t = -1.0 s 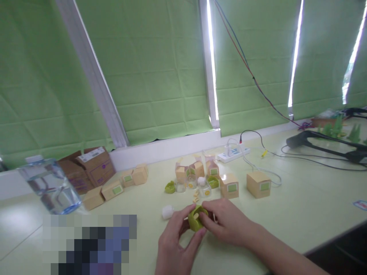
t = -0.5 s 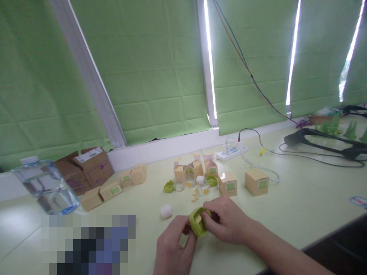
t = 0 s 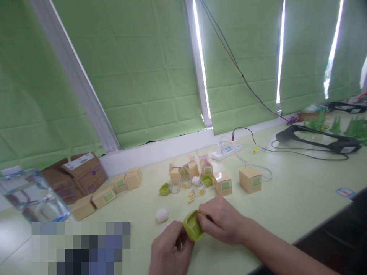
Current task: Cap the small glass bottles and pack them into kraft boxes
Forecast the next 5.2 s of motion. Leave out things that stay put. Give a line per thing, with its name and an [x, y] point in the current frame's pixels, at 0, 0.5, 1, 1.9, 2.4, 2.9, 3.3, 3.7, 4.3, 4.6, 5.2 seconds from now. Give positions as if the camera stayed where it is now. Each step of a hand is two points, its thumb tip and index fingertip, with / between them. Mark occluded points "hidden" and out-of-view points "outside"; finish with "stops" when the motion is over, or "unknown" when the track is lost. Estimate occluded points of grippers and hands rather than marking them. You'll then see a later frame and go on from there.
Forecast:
green plastic cap: [193, 226] [191, 220] [194, 216] [193, 229] [191, 232] [191, 232] [186, 234] [186, 231] [179, 226] [177, 226] [180, 223]
white cylindrical insert: hidden hidden [164, 229] [168, 228] [178, 219] [189, 223] [192, 220] [193, 217] [191, 220] [189, 229] [189, 218]
left hand: [186, 233]/[184, 248] [185, 226]/[183, 212] [171, 225]/[171, 222] [175, 227]/[175, 215] [183, 224]/[177, 213] [185, 222]/[185, 215] [188, 228]/[186, 213] [191, 242]/[187, 211] [183, 230]/[181, 212] [178, 231]/[178, 208] [182, 229]/[180, 206]
right hand: [199, 218]/[209, 226] [199, 214]/[207, 224] [199, 212]/[208, 222] [196, 221]/[207, 226] [196, 220]/[192, 207] [194, 234]/[186, 215] [194, 231]/[191, 217] [194, 226]/[192, 215] [193, 233]/[188, 217] [191, 244]/[187, 226] [196, 227]/[184, 213]

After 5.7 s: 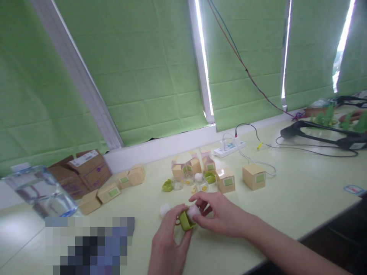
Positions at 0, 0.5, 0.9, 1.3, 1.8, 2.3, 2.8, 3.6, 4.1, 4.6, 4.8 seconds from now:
left hand: [187, 227]/[187, 209] [186, 227]/[187, 207] [187, 228]/[189, 209] [189, 228]/[189, 209] [192, 222]/[190, 209] [187, 220]/[192, 211] [187, 220]/[191, 209] [182, 216]/[185, 208] [196, 228]/[188, 206] [194, 226]/[189, 209] [189, 225]/[188, 207]
right hand: [196, 218]/[189, 204] [195, 217]/[193, 210] [195, 221]/[196, 214] [194, 225]/[193, 210] [198, 228]/[190, 215] [197, 228]/[193, 219] [195, 229]/[188, 216] [193, 223]/[187, 214] [194, 221]/[190, 206] [198, 208]/[193, 212] [195, 214]/[193, 215]

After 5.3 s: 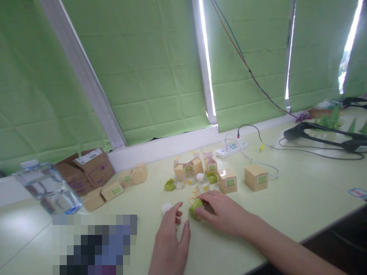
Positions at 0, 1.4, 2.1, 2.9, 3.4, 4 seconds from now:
green plastic cap: [196, 209] [195, 208] [189, 223] [184, 218] [188, 221] [191, 220]
white cylindrical insert: hidden [200, 211] [195, 223] [192, 214] [196, 219] [197, 218]
small clear bottle with yellow label: [206, 187] [205, 191] [201, 208] [195, 209] [198, 217] [199, 218]
left hand: [184, 221]/[182, 207] [189, 231]/[189, 246] [191, 230]/[191, 210] [191, 223]/[187, 208] [196, 230]/[190, 209] [192, 231]/[189, 202]
right hand: [197, 211]/[197, 202] [207, 201]/[201, 183] [203, 218]/[192, 197] [195, 212]/[192, 206] [194, 224]/[192, 214] [195, 225]/[192, 213]

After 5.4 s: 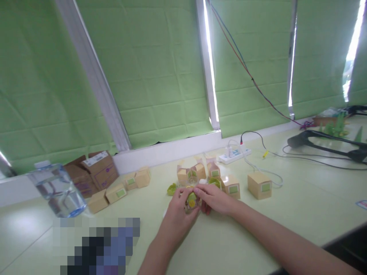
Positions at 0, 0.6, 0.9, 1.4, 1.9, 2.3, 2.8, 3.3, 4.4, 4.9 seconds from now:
green plastic cap: [192, 200] [192, 204] [186, 205] stops
small clear bottle with yellow label: [192, 204] [193, 208] [187, 212] stops
green plastic cap: [214, 183] [214, 183] [214, 183] [214, 183] [214, 183] [214, 183] [214, 183] hidden hidden [183, 177]
small gold pin: hidden hidden hidden hidden hidden hidden [197, 201] [200, 182] hidden [195, 180]
left hand: [196, 207]/[198, 191] [195, 213]/[201, 195] [190, 216]/[194, 199] [171, 194]/[175, 197] [177, 197]/[180, 201] [178, 198]/[181, 202] [178, 198]/[181, 202] [177, 197]/[181, 197] [214, 181]/[214, 182] [184, 183]/[184, 182]
right hand: [195, 189]/[193, 199] [194, 211]/[191, 201] [195, 218]/[191, 203] [204, 178]/[200, 178] [197, 203]/[195, 206] [201, 205]/[197, 206] [201, 207]/[200, 206] [202, 183]/[199, 186] [217, 171]/[211, 172] [198, 180]/[195, 180]

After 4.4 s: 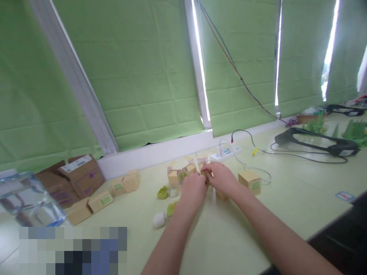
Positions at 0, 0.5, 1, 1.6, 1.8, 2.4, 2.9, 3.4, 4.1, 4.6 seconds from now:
green plastic cap: hidden [173, 180] [175, 194] [177, 195] [178, 196] [179, 197] [180, 197] [181, 201] [178, 192] [183, 193]
small gold pin: hidden [185, 182] [183, 189] [181, 195] [181, 196] [181, 196] hidden hidden [178, 192] hidden
left hand: [205, 182]/[205, 183] [173, 187]/[173, 185] [176, 201]/[175, 186] [178, 202]/[178, 185] [178, 203]/[180, 188] [179, 204]/[181, 188] [178, 206]/[182, 189] [183, 207]/[184, 192] [178, 201]/[177, 184] [172, 195]/[178, 190]
right hand: [207, 172]/[202, 173] [188, 182]/[185, 182] [184, 189]/[186, 187] [182, 196]/[180, 192] [186, 196]/[181, 193] [182, 198]/[180, 198] [184, 198]/[182, 199] [184, 202]/[183, 203] [188, 184]/[188, 189] [184, 191]/[191, 206]

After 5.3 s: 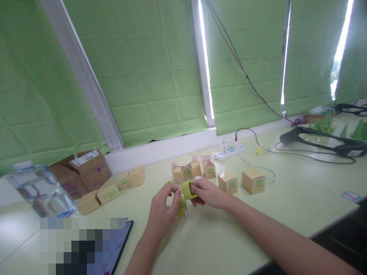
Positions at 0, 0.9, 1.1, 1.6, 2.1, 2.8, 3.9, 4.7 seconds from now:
green plastic cap: [189, 189] [179, 185] [184, 186] [188, 184] [185, 189] [180, 197] [171, 200] [177, 189]
white cylindrical insert: hidden hidden hidden [165, 213] [162, 185] [172, 180] [183, 188] [184, 187]
left hand: [179, 191]/[179, 197] [172, 188]/[173, 193] [175, 189]/[177, 193] [165, 219]/[173, 203] [166, 185]/[164, 179] [173, 178]/[175, 173] [167, 179]/[175, 178] [180, 186]/[180, 174]
right hand: [186, 186]/[193, 201] [187, 186]/[182, 180] [184, 193]/[182, 182] [185, 193]/[188, 180] [183, 203]/[185, 184] [177, 209]/[176, 192] [184, 200]/[183, 182] [184, 194]/[183, 181]

